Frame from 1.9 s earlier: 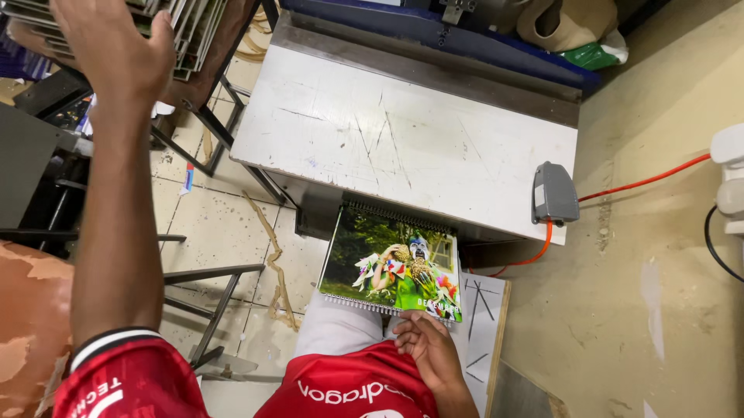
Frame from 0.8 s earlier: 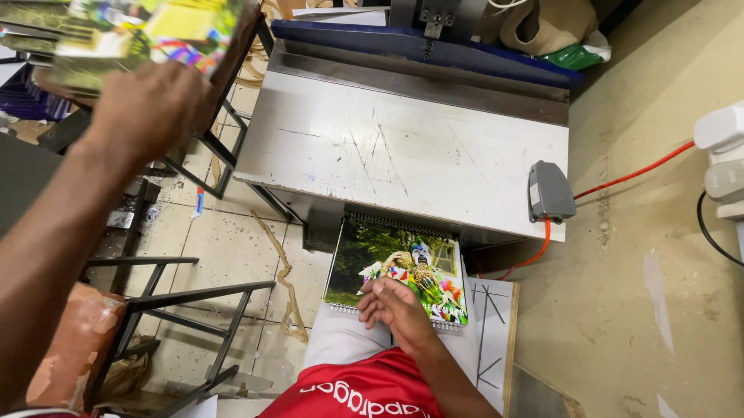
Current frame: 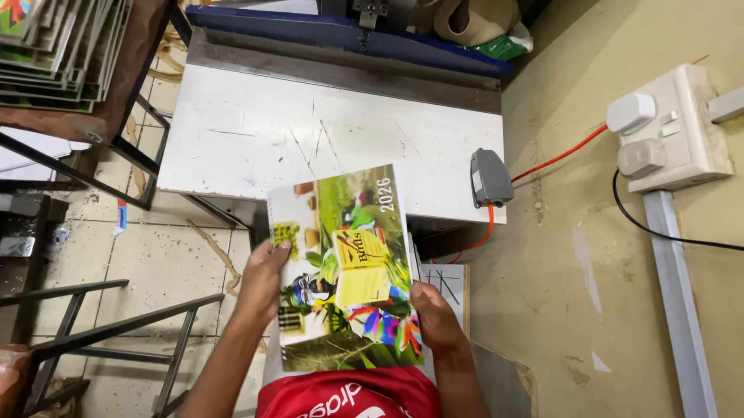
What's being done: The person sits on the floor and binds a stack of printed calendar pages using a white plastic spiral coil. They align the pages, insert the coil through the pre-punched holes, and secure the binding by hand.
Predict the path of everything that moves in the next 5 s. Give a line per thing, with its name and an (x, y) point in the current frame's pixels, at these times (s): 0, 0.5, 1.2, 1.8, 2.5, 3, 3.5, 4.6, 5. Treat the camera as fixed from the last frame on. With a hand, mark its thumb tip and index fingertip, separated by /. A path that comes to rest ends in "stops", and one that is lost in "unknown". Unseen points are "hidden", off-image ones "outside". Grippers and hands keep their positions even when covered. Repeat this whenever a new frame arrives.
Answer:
punched calendar page set: (345, 269) (342, 274) (339, 246) (393, 309) (366, 151) (381, 143) (350, 150) stops
left hand: (290, 246)/(296, 241) (291, 261)/(293, 251) (271, 218)/(281, 217) (379, 292)/(386, 294) (308, 164)/(295, 134) (310, 156)/(307, 148) (309, 183)/(295, 185) (297, 174)/(298, 168) (295, 175)/(298, 167)
right hand: (418, 290)/(412, 285) (403, 283)/(383, 289) (405, 239)/(404, 225) (435, 245)/(399, 217) (417, 177)/(422, 164) (436, 182)/(447, 173) (465, 82)/(481, 67) outside outside

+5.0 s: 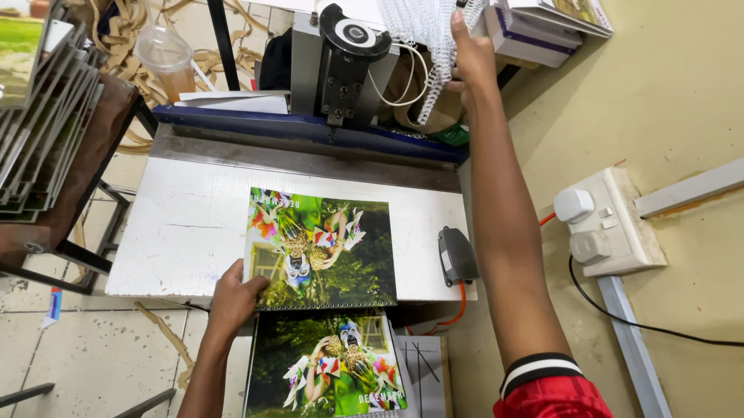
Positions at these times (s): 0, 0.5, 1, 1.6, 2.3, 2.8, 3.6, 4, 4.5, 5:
bunch of white spiral coils: (445, 52) (461, 43) (457, 49) (459, 51) (456, 53) (457, 54) (452, 58) (454, 58) (464, 51) (530, 47)
right hand: (457, 11)/(477, 32) (458, 22)/(470, 4) (461, 18)/(479, 3) outside outside/(471, 5) (451, 22)/(487, 10) (449, 2)/(458, 6) (452, 15)/(477, 13) outside outside

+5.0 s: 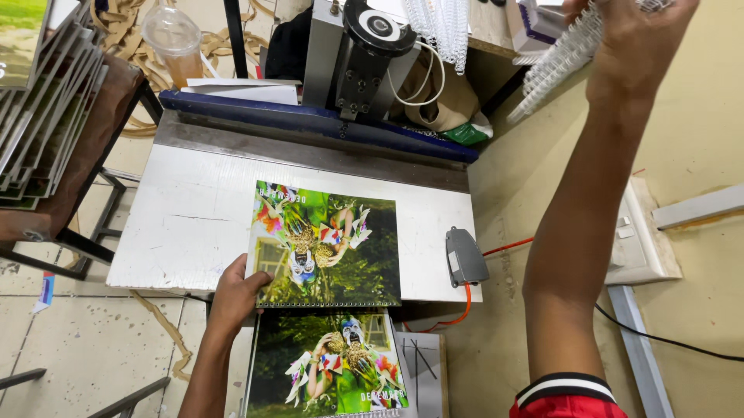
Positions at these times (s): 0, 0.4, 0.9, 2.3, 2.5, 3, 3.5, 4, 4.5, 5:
punched calendar page set: (324, 246) (304, 272) (300, 270) (298, 285) (299, 285) (301, 283) stops
bunch of white spiral coils: (564, 56) (343, 150) (332, 152) (374, 169) (368, 179) (379, 196) (372, 198) (378, 195) (387, 199) (387, 199)
left hand: (270, 274)/(271, 264) (244, 303)/(244, 290) (243, 304)/(244, 293) (235, 317)/(238, 302) (238, 318)/(240, 303) (238, 318)/(239, 306) (239, 315)/(241, 304) stops
right hand: outside (363, 161)/(357, 131) (363, 181)/(361, 161) (429, 151)/(423, 132) (389, 177)/(384, 154) (429, 193)/(433, 182) (426, 204)/(428, 194) (424, 192)/(424, 178) (407, 225)/(407, 218) (423, 218)/(416, 195)

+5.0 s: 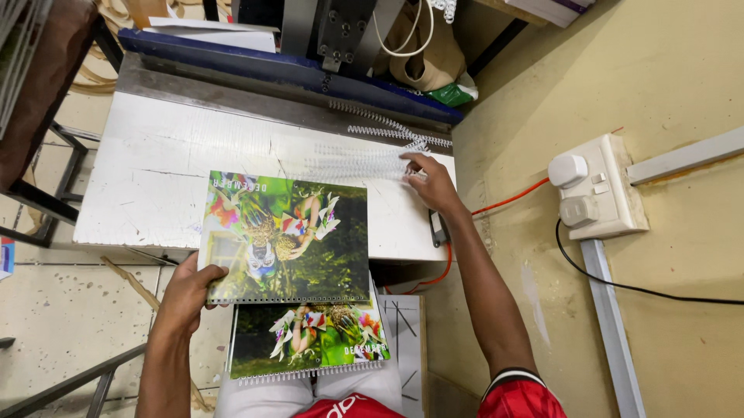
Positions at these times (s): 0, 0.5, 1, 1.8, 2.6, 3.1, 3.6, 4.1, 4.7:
punched calendar page set: (286, 239) (286, 238) (287, 233) (292, 236) (286, 236) (279, 239) (280, 244) (292, 243) (299, 247)
white spiral coil: (409, 165) (406, 189) (408, 198) (380, 303) (265, 324) (263, 326) (290, 302) stops
left hand: (223, 269)/(223, 260) (224, 268)/(224, 258) (220, 260)/(214, 270) (390, 291)/(397, 285) (182, 285)/(202, 288) (196, 291)/(206, 296) (211, 295)/(213, 299) (211, 294)/(211, 297) (221, 290)/(218, 289)
right hand: (407, 178)/(400, 155) (408, 188)/(410, 172) (413, 221)/(415, 218) (378, 343)/(374, 321) (235, 305)/(224, 296) (225, 297)/(217, 287) (341, 314)/(345, 293) (345, 294)/(348, 302) (346, 288)/(342, 301)

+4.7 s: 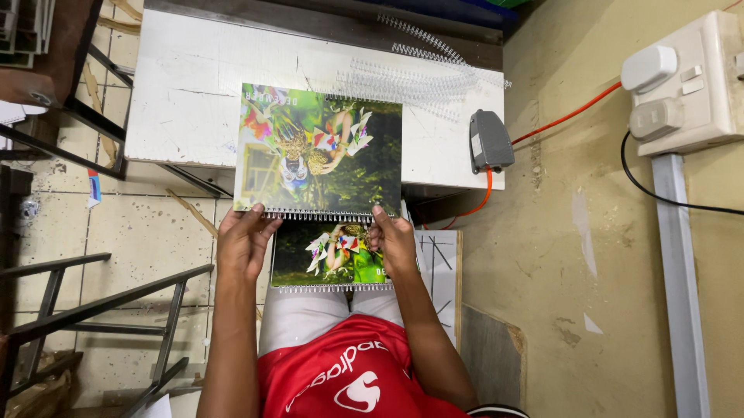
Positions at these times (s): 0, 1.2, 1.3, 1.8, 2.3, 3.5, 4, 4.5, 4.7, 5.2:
punched calendar page set: (320, 151) (368, 227) (352, 194) stops
punched calendar page set: hidden hidden hidden outside outside (289, 259) (262, 226) (283, 229) (267, 189) (315, 221)
white spiral coil: (320, 216) (356, 284) (349, 282) stops
left hand: (257, 206)/(255, 205) (302, 286)/(312, 284) (297, 283)/(321, 283) outside (24, 71)/(71, 68) (254, 265)/(254, 254) (233, 236)/(227, 229) (237, 234)/(229, 219) (230, 224)/(216, 192) (257, 235)/(254, 217)
right hand: (377, 210)/(374, 223) (412, 275)/(421, 259) (413, 271)/(419, 258) (420, 270)/(419, 264) (408, 213)/(372, 209) (345, 262)/(325, 250) (524, 205)/(507, 206) (340, 221)/(336, 207) (360, 237)/(349, 209) (367, 265)/(367, 228)

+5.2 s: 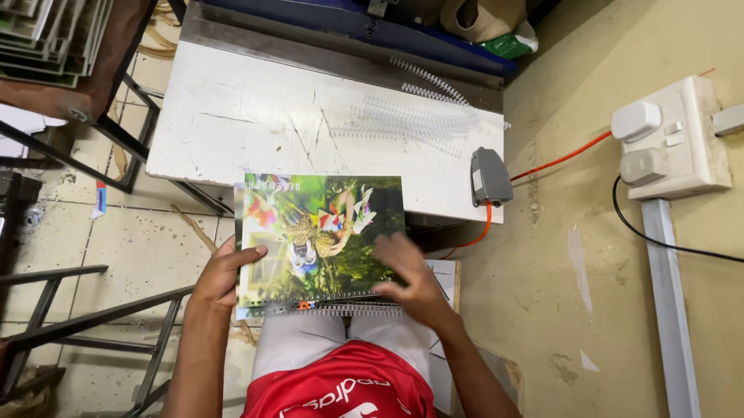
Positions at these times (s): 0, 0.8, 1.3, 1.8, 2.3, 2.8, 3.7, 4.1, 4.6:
punched calendar page set: (320, 242) (373, 140) (363, 153) (322, 192) (323, 188) (307, 202) (299, 215) (300, 186) (311, 200)
bunch of white spiral coils: (413, 116) (413, 116) (413, 116) (413, 116) (403, 103) (401, 100) (389, 111) (382, 95) (382, 95)
white spiral coil: hidden hidden hidden hidden hidden hidden (383, 138) (363, 127) (376, 152)
left hand: (263, 253)/(262, 235) (309, 146)/(290, 118) (297, 168)/(289, 154) (263, 203)/(264, 196) (270, 237)/(275, 245) (285, 249)/(278, 266) (273, 259)/(264, 274) (279, 230)/(263, 242) (297, 250)/(278, 264)
right hand: (370, 287)/(371, 251) (424, 168)/(439, 148) (420, 190)/(431, 172) (446, 132)/(446, 137) (446, 88)/(456, 82) (447, 81)/(454, 65) (403, 146)/(409, 141) (372, 137)/(372, 123) (370, 145)/(362, 142)

